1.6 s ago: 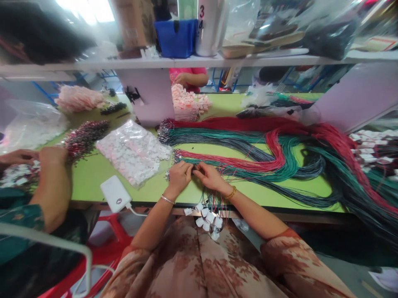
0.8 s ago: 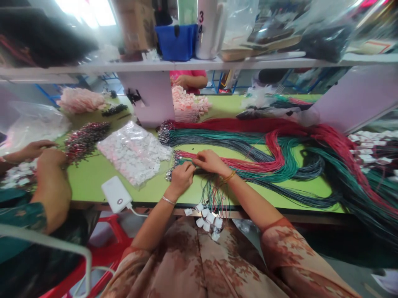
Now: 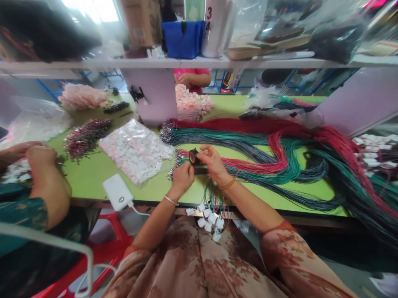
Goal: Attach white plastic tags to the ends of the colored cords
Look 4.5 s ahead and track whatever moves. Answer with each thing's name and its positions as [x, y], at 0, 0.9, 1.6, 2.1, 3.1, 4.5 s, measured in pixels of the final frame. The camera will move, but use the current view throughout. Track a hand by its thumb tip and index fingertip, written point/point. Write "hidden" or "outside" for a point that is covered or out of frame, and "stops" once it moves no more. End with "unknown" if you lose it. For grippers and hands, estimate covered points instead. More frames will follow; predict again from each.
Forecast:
black tape roll: [193, 157] hidden [226, 143] [229, 148] stops
white plastic tag: hidden hidden hidden hidden [171, 148] [180, 156]
left hand: [191, 167]/[192, 170] [201, 171]/[198, 177] [221, 198]/[219, 196] [234, 218]/[239, 215] [168, 147]/[167, 146] [179, 154]/[179, 154]
right hand: [197, 155]/[201, 150] [201, 175]/[205, 180] [222, 146]/[225, 141] [194, 169]/[194, 170] [198, 168]/[198, 170] [187, 159]/[189, 164]

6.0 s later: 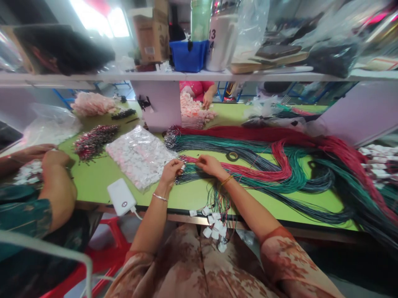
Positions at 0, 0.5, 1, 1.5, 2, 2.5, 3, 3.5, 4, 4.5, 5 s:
right hand: [197, 164]/[198, 165] [203, 161]/[205, 164] [188, 157]/[190, 159] [192, 165]/[197, 169] [189, 167]/[193, 172] [200, 157]/[199, 159] [184, 152]/[185, 154] [192, 165]/[196, 169] [195, 167]/[198, 170] stops

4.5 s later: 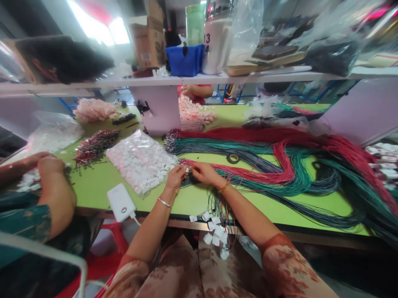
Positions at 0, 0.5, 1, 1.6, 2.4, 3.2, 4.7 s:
white plastic tag: hidden hidden hidden hidden [177, 165] [183, 169] [183, 169]
left hand: [188, 167]/[187, 167] [190, 168]/[190, 169] [237, 237]/[234, 230] [171, 171]/[175, 171] [176, 163]/[175, 162] [183, 165]/[183, 166] [183, 167]/[181, 168]
right hand: [191, 171]/[195, 175] [192, 172]/[196, 176] [191, 185]/[192, 184] [191, 181]/[192, 183] [183, 168]/[184, 170] [186, 170]/[188, 173] [188, 169]/[189, 171]

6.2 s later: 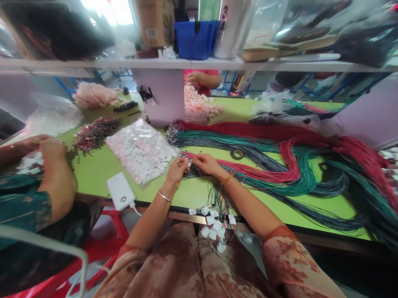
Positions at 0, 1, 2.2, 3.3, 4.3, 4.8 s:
left hand: [191, 160]/[187, 163] [187, 160]/[185, 162] [190, 160]/[188, 160] [192, 161]/[191, 162] [169, 160]/[171, 159] [177, 151]/[173, 149]
right hand: [193, 159]/[196, 164] [204, 150]/[204, 151] [193, 161]/[192, 161] [193, 164]/[196, 168] [195, 175]/[193, 175] [194, 171]/[194, 172]

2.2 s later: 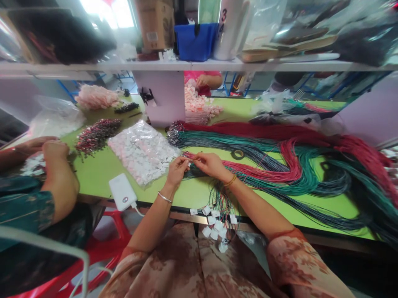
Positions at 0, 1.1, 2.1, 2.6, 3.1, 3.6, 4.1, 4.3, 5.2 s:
white plastic tag: hidden hidden hidden [176, 152] [175, 155] [179, 157] [185, 159] [186, 159] [186, 167]
left hand: [191, 161]/[189, 161] [193, 162]/[191, 162] [169, 161]/[172, 160] [177, 152]/[174, 150] [173, 154]/[172, 151] [178, 155]/[177, 153] [184, 158]/[184, 156] [186, 159]/[186, 157] [186, 167]/[187, 166]
right hand: [194, 162]/[193, 162] [194, 165]/[197, 169] [196, 176]/[194, 176] [195, 172]/[195, 173] [198, 168]/[199, 170] [185, 161]/[187, 163] [190, 161]/[194, 165] [190, 161]/[195, 165] [198, 162]/[199, 165]

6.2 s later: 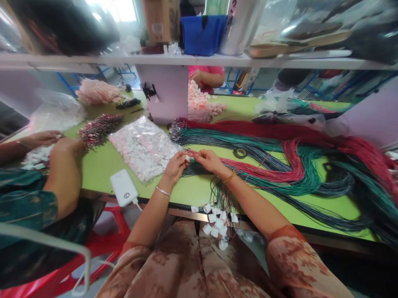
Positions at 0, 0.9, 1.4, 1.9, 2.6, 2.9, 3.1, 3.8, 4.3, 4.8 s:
white plastic tag: [187, 158] [192, 161] [189, 162] [190, 160] [194, 162] [196, 164] hidden hidden hidden hidden
white plastic tag: hidden hidden hidden hidden hidden hidden hidden hidden [177, 154] [190, 156]
left hand: [188, 156]/[187, 155] [194, 159]/[192, 158] [192, 159]/[191, 160] [191, 157]/[190, 158] [197, 160]/[196, 160] [198, 161]/[197, 161] [214, 180]/[218, 179] [171, 158]/[174, 159] [181, 155]/[180, 151] [190, 155]/[188, 154]
right hand: [194, 157]/[199, 161] [193, 162]/[198, 167] [191, 149]/[190, 150] [198, 153]/[200, 155] [197, 162]/[201, 165] [197, 163]/[203, 167] [200, 161]/[203, 167] [195, 170]/[195, 170] [194, 163]/[196, 164] [198, 159]/[200, 162]

